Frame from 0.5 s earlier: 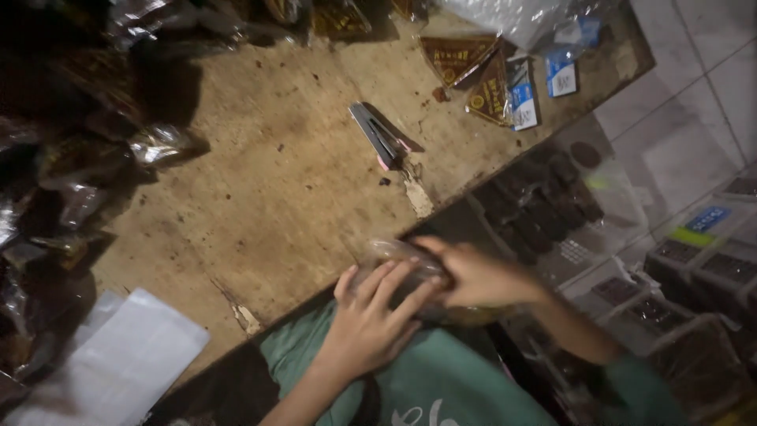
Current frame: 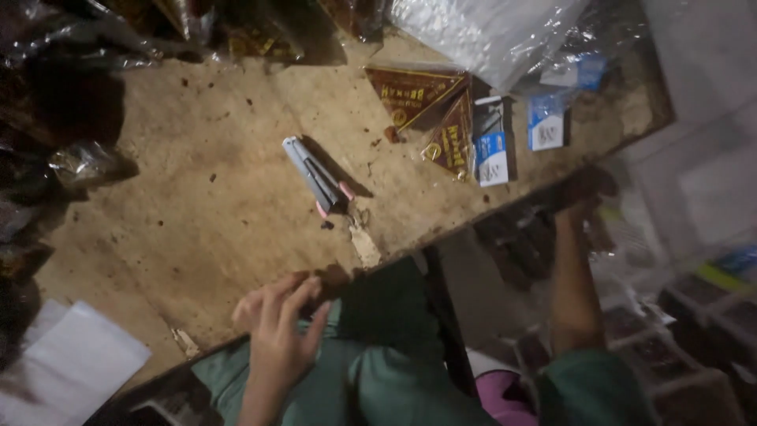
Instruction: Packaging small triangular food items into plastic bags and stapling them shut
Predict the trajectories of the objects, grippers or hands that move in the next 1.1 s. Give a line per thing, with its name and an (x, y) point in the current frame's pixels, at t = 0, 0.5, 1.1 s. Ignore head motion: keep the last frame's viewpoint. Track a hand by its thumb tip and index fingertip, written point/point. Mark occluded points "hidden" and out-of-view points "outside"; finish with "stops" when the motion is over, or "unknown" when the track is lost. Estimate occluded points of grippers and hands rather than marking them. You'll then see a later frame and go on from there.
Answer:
left hand: (325, 304)/(315, 283) (214, 287)/(183, 278) (122, 328)/(111, 345)
right hand: (579, 184)/(577, 181) (527, 204)/(542, 197) (289, 245)/(296, 240)

